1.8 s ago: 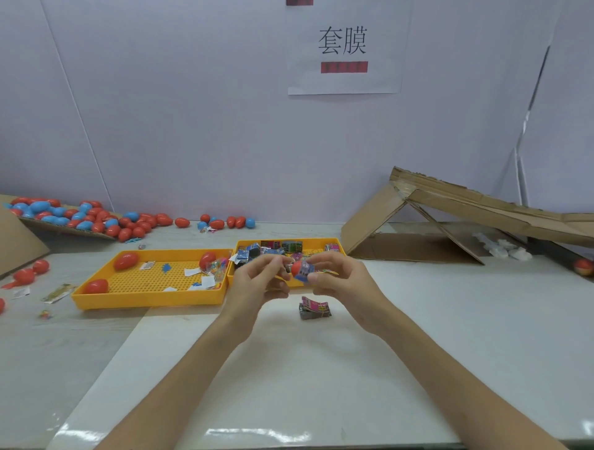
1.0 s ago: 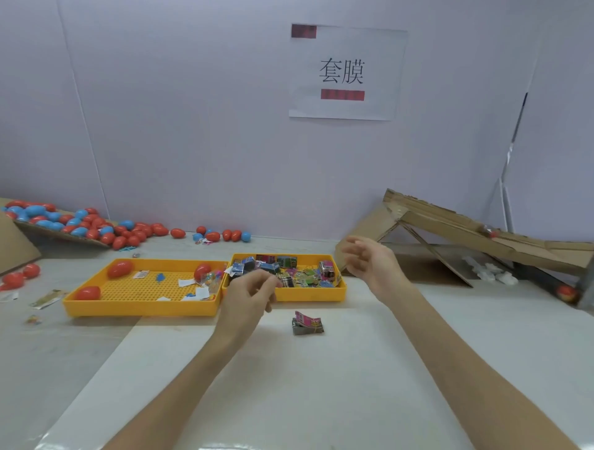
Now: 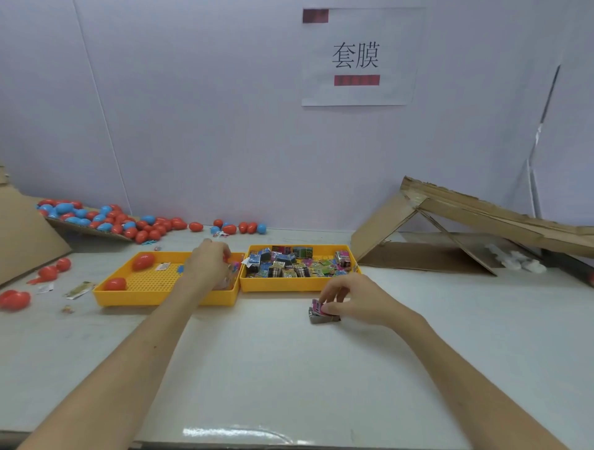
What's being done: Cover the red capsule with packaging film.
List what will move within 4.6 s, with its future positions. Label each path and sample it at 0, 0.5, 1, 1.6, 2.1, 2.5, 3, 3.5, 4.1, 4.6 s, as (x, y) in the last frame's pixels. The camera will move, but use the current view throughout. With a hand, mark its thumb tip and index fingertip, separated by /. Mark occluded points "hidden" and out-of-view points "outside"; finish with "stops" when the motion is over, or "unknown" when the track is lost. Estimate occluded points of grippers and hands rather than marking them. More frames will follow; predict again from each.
red capsule: (243, 273) (268, 284) (296, 297) (298, 307) (287, 287) (284, 283) (285, 286) (286, 286) (287, 294) (288, 299)
pink film sleeve: (318, 307) (322, 306) (321, 303) (313, 304) (316, 282) (314, 280) (312, 281) (308, 284) (310, 278) (315, 277)
left hand: (225, 264)/(226, 253) (221, 246)/(215, 239) (324, 309)/(323, 287) (325, 318)/(319, 316) (315, 286)/(316, 286) (310, 279)/(311, 286) (313, 285)/(307, 287) (302, 285)/(311, 274) (319, 287)/(310, 285) (314, 276)/(318, 288)
right hand: (321, 307)/(322, 305) (323, 299)/(322, 304) (324, 300)/(321, 300) (316, 297)/(316, 298) (320, 281)/(318, 280) (317, 276)/(316, 277) (317, 277)/(315, 278) (301, 298)/(303, 281) (318, 275)/(315, 268) (316, 274)/(325, 274)

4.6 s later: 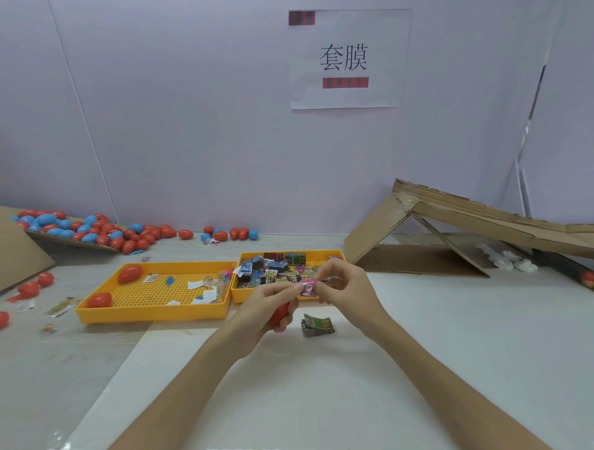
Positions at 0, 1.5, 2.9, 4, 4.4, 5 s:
red capsule: (279, 314) (279, 313) (286, 293) (292, 281) (293, 281) (285, 280)
pink film sleeve: (308, 288) (302, 278) (311, 283) (308, 277) (307, 274) (292, 278)
left hand: (307, 287)/(311, 298) (304, 286)/(302, 271) (286, 285)/(301, 272) (290, 277)/(293, 274) (293, 283)/(293, 274) (286, 280)/(282, 275)
right hand: (309, 284)/(318, 283) (306, 284)/(305, 291) (313, 284)/(320, 287) (326, 284)/(310, 273) (321, 282)/(307, 270) (311, 295)/(293, 271)

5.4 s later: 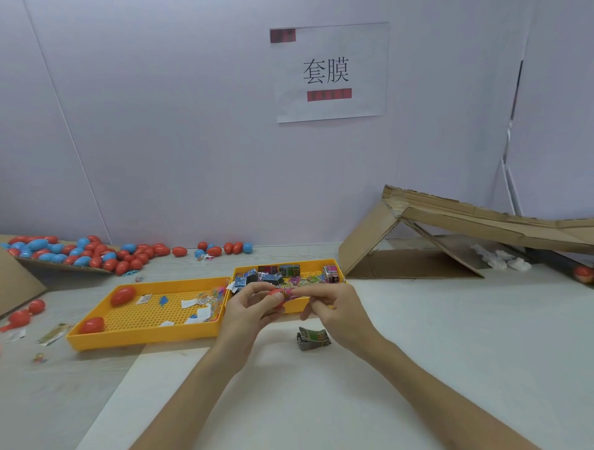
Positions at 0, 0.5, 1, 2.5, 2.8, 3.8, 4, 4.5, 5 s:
red capsule: (279, 295) (267, 295) (283, 297) (287, 298) (286, 299) (295, 302) (300, 297) (292, 302) (296, 304)
pink film sleeve: (288, 294) (277, 288) (294, 295) (298, 296) stops
left hand: (280, 295)/(278, 289) (268, 290)/(268, 287) (289, 298)/(286, 289) (297, 302)/(291, 290) (291, 299)/(289, 292) (293, 305)/(291, 293) (291, 304)/(294, 291) (292, 297)/(299, 289) (296, 305)/(297, 283)
right hand: (317, 301)/(291, 289) (336, 286)/(313, 285) (303, 294)/(299, 294) (301, 295)/(298, 297) (296, 302)/(303, 297) (295, 310)/(292, 293) (293, 308)/(292, 294) (290, 310)/(287, 292) (299, 289)/(294, 293)

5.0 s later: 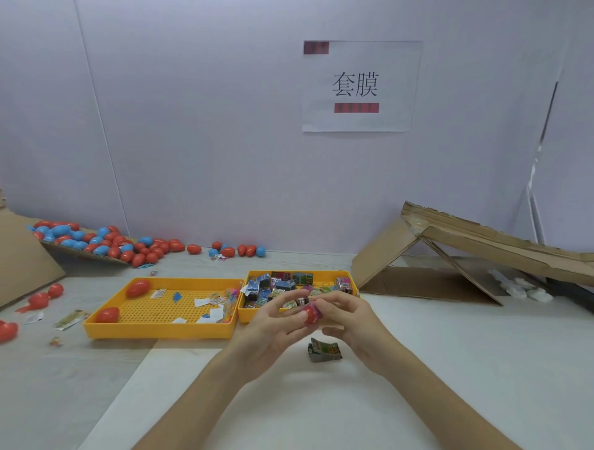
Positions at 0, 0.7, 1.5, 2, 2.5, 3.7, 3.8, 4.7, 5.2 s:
red capsule: (311, 315) (315, 315) (314, 314) (305, 310) (311, 311) (312, 309) (312, 308) (383, 205) (557, 252)
pink film sleeve: (314, 310) (314, 310) (314, 309) (304, 310) (308, 311) (312, 307) (312, 306) (383, 204) (557, 252)
stack of film sleeves: (324, 353) (324, 353) (324, 353) (324, 353) (324, 353) (324, 353) (324, 353) (324, 353) (310, 315)
green film sleeve: (326, 347) (326, 347) (326, 347) (326, 347) (326, 347) (326, 347) (326, 347) (326, 349) (312, 311)
left hand: (311, 316)/(313, 293) (315, 319)/(310, 294) (317, 316)/(312, 299) (294, 302)/(312, 302) (301, 303)/(309, 310) (304, 313)/(305, 305) (303, 312)/(305, 305) (320, 360)/(325, 337) (306, 321)/(304, 308)
right hand: (315, 300)/(309, 303) (318, 305)/(314, 303) (318, 301)/(314, 302) (310, 315)/(306, 297) (311, 315)/(308, 297) (321, 302)/(313, 289) (321, 302)/(313, 290) (383, 206)/(375, 208) (324, 312)/(314, 301)

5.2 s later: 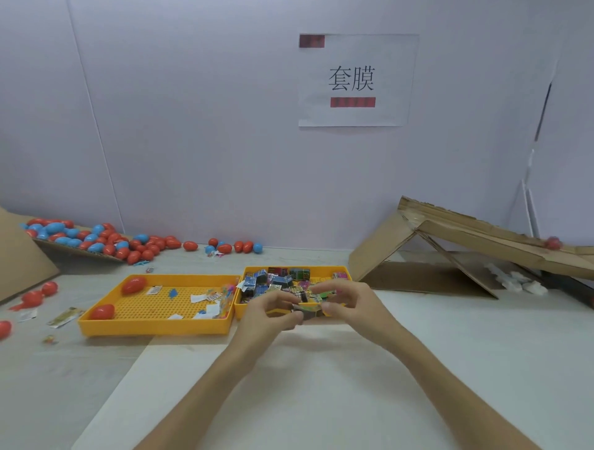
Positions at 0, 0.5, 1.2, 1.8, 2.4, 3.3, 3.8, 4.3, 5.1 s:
stack of film sleeves: (307, 310) (301, 311) (303, 312) (308, 308) (304, 303) (301, 304) (302, 303) (300, 308) (331, 341)
green film sleeve: (309, 305) hidden hidden (310, 306) (307, 300) (305, 299) (305, 298) (303, 304) (340, 276)
left hand: (303, 316)/(301, 303) (313, 315)/(310, 303) (309, 317)/(308, 303) (309, 318)/(304, 302) (308, 313)/(308, 292) (306, 310)/(305, 294) (306, 310)/(306, 292) (304, 312)/(306, 294) (323, 349)/(324, 326)
right hand: (321, 306)/(311, 295) (305, 310)/(309, 305) (308, 303)/(308, 308) (317, 299)/(324, 303) (300, 309)/(310, 305) (307, 305)/(308, 308) (307, 304)/(307, 309) (306, 309)/(309, 313) (355, 269)/(352, 274)

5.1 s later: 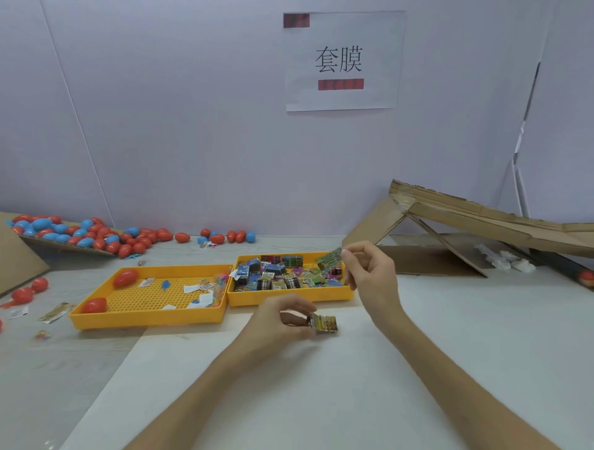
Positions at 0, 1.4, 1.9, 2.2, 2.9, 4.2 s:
stack of film sleeves: (323, 324) (311, 322) stops
green film sleeve: (330, 260) (300, 291) (302, 291) (302, 288) (299, 293) (300, 300)
left hand: (316, 332)/(316, 310) (293, 289)/(293, 288) (299, 287)/(297, 297) (307, 294)/(304, 283) (294, 291)/(298, 285) (298, 308)/(298, 297)
right hand: (345, 252)/(342, 258) (303, 296)/(302, 288) (300, 298)/(307, 297) (302, 293)/(304, 299) (304, 293)/(303, 288) (302, 300)/(301, 285)

